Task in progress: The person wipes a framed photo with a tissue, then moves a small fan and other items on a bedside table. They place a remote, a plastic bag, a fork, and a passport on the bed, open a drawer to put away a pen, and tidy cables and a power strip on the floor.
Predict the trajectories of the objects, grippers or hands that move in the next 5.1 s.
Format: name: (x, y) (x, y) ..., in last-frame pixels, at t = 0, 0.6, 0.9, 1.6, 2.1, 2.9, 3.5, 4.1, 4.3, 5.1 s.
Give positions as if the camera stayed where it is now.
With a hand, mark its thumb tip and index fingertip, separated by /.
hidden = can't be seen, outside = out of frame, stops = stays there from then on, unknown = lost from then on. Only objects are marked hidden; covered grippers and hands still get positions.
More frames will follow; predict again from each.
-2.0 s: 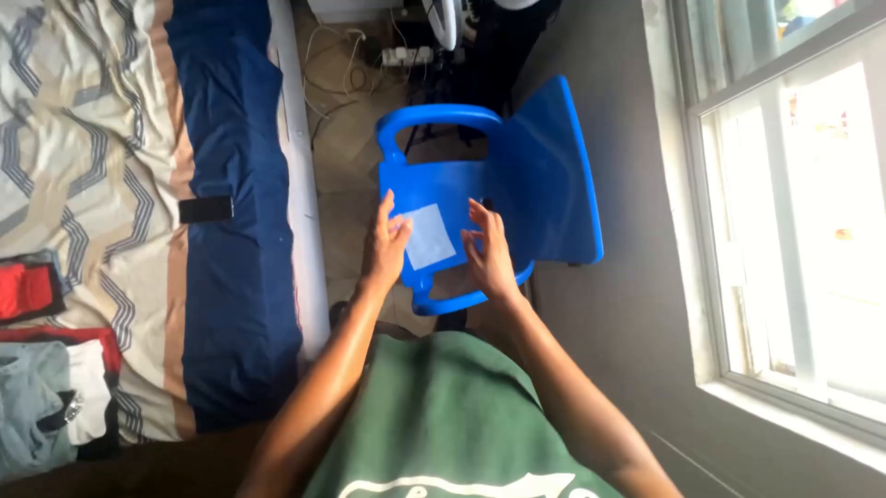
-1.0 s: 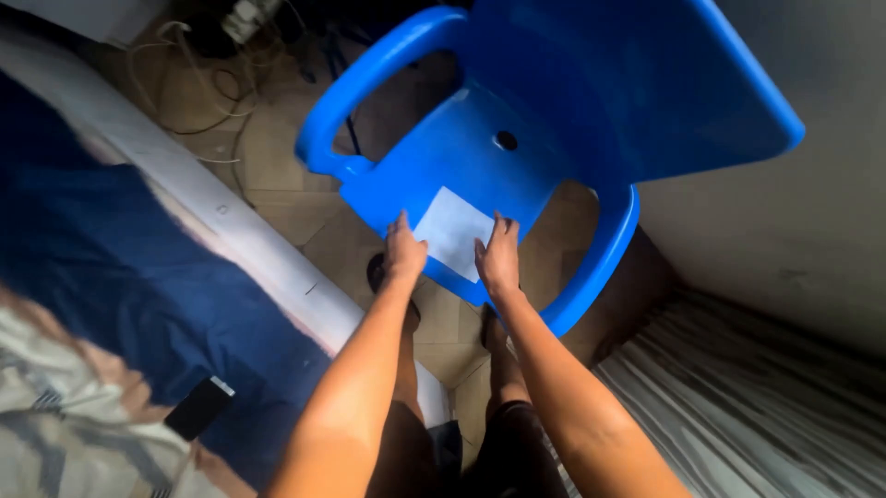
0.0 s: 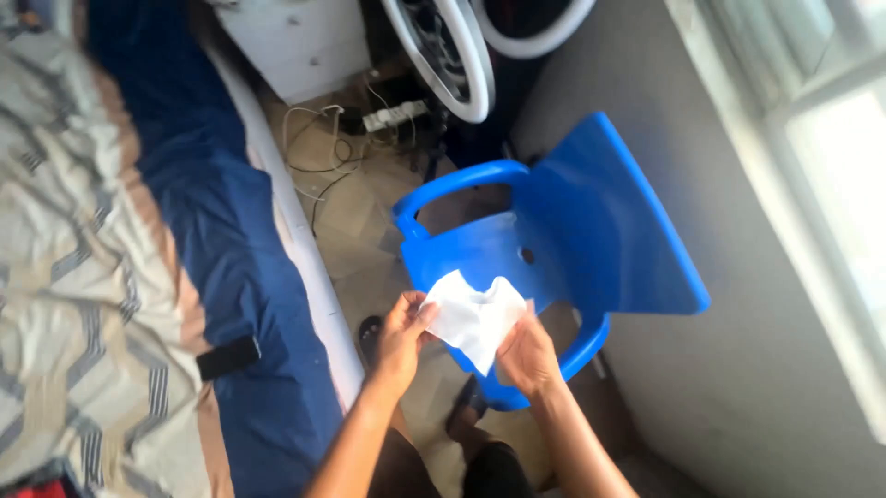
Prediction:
white tissue: (473, 317) (409, 195) (301, 148) outside outside outside outside outside outside outside
left hand: (434, 306)/(428, 302) (284, 216)/(269, 156) (112, 97)/(107, 38) outside outside outside outside outside outside outside
right hand: (515, 297)/(503, 288) (444, 113)/(360, 111) outside outside outside outside outside outside outside outside

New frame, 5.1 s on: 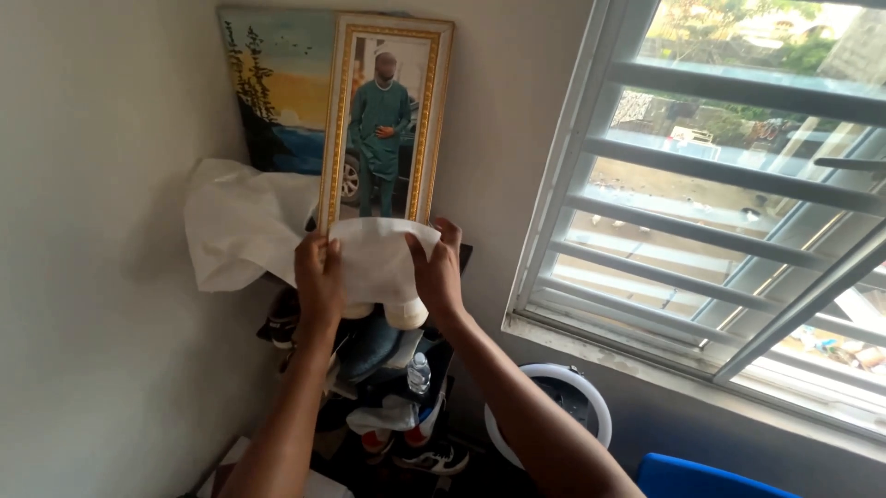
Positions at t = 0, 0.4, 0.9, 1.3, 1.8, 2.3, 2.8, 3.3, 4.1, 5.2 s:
white tissue: (378, 259) (377, 254) (388, 308) outside outside outside outside outside outside outside
gold-framed photo: (383, 138) (385, 139) (388, 179) (357, 372) outside outside outside outside outside outside
left hand: (335, 240)/(328, 237) (339, 232)/(335, 234) (343, 292)/(298, 277) outside outside outside outside outside outside outside
right hand: (408, 237)/(419, 238) (405, 228)/(413, 231) (431, 281)/(433, 281) (460, 478)/(456, 477) outside outside outside outside outside outside

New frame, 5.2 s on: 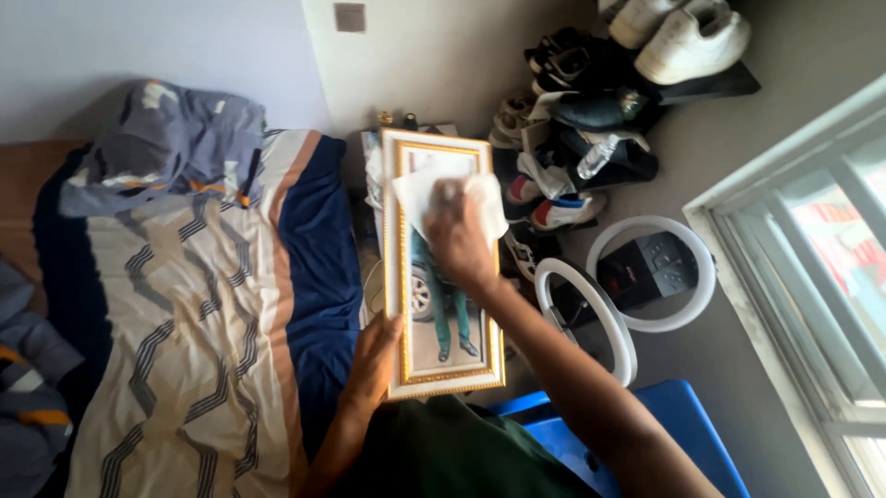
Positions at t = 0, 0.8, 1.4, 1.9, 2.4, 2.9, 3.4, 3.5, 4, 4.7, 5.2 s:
white tissue: (447, 202) (452, 277) (441, 166) (478, 182) (498, 129) (484, 295) (476, 250) (449, 268) (491, 269) (436, 284) (439, 279)
gold-framed photo: (443, 266) (448, 254) (467, 284) (439, 268) (445, 250) (394, 189) (371, 156) (360, 149) (338, 160) (394, 209) (435, 240)
left hand: (398, 322)/(407, 304) (407, 304)/(421, 298) (421, 328)/(437, 313) (396, 313)/(408, 303) (395, 313)/(404, 310) (379, 256)/(385, 254) (398, 227)/(396, 218) (405, 224)/(393, 216) (355, 238)/(347, 224) (396, 270)/(434, 273) (413, 299)/(437, 301)
right hand: (439, 222)/(434, 207) (440, 316)/(431, 282) (432, 195)/(435, 171) (483, 209)/(478, 191) (495, 154)/(503, 127) (466, 264)/(459, 285) (451, 286)/(443, 273) (437, 309)/(425, 301) (526, 264)/(511, 263) (451, 301)/(427, 293) (440, 301)/(435, 259)

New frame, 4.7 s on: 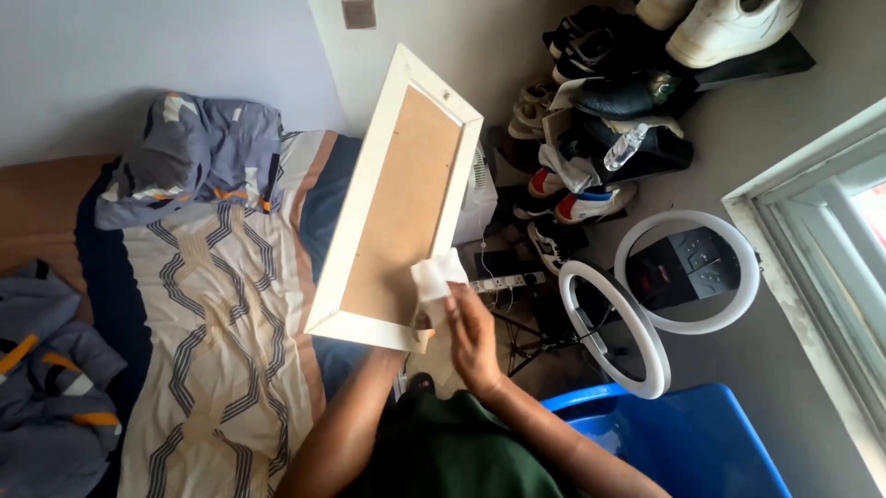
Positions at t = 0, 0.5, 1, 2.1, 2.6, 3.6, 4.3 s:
white tissue: (439, 281) (440, 276) (493, 136) hidden hidden (347, 320) (304, 309)
gold-framed photo: (397, 201) (441, 231) (443, 285) (470, 249) (394, 251) (212, 351) (188, 327)
left hand: (401, 264)/(441, 266) (420, 292)/(445, 294) (426, 317)/(442, 320) (426, 286)/(439, 293) (378, 302)/(389, 306) (263, 383)/(253, 395) (276, 349)/(253, 356)
right hand: (454, 298)/(429, 290) (441, 300)/(436, 256) (487, 152)/(485, 145) (476, 295)/(473, 289) (432, 351)/(436, 341) (345, 326)/(349, 318) (307, 297)/(308, 297)

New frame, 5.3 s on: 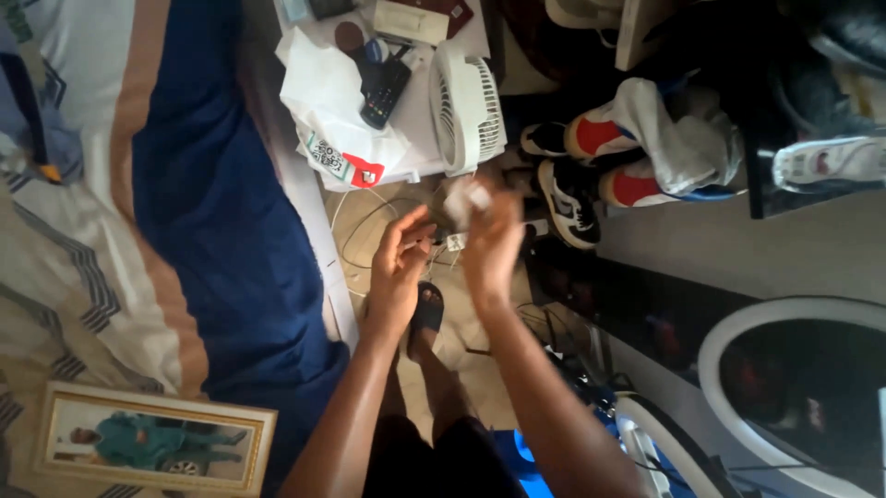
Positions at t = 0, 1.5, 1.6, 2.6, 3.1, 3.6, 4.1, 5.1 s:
white tissue: (464, 201) (528, 261) (517, 270) (430, 261) (492, 263) (504, 189) (505, 189) (515, 217)
small white fan: (468, 111) (454, 269) (450, 269) (450, 265) (437, 259) (436, 258) (447, 271) (440, 257)
left hand: (429, 241)/(422, 210) (447, 304)/(429, 230) (446, 306)/(431, 236) (436, 298)/(430, 270) (446, 281)/(411, 233) (447, 250)/(419, 231) (433, 237)/(426, 235) (409, 209)/(400, 210)
right hand: (464, 202)/(464, 202) (522, 250)/(528, 247) (510, 254)/(514, 253) (417, 311)/(418, 292) (497, 271)/(492, 245) (497, 216)/(490, 223) (506, 222)/(523, 205) (511, 242)/(507, 230)

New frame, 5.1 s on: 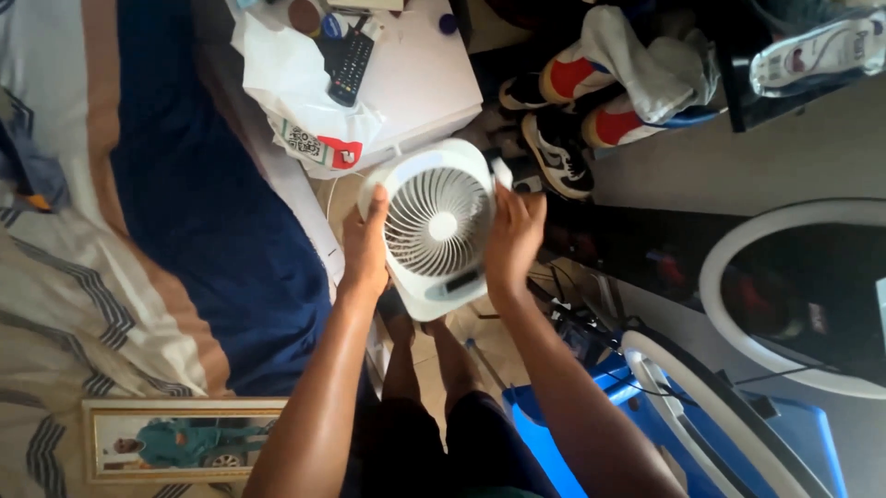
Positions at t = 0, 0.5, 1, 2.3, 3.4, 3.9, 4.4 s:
white tissue: (501, 174) (504, 248) (487, 271) (499, 161) (436, 152) (486, 218) (424, 216)
small white fan: (438, 230) (426, 199) (420, 198) (452, 222) (443, 224) (409, 215) (430, 226)
left hand: (389, 184)/(383, 188) (352, 183)/(361, 190) (363, 199)/(349, 197) (395, 187)/(405, 193) (381, 187)/(387, 190) (333, 175)/(347, 178) (356, 201)/(364, 198)
right hand: (501, 201)/(495, 190) (484, 268)/(489, 257) (469, 288)/(464, 277) (509, 169)/(497, 169) (405, 204)/(415, 165) (466, 256)/(466, 223) (393, 259)/(407, 217)

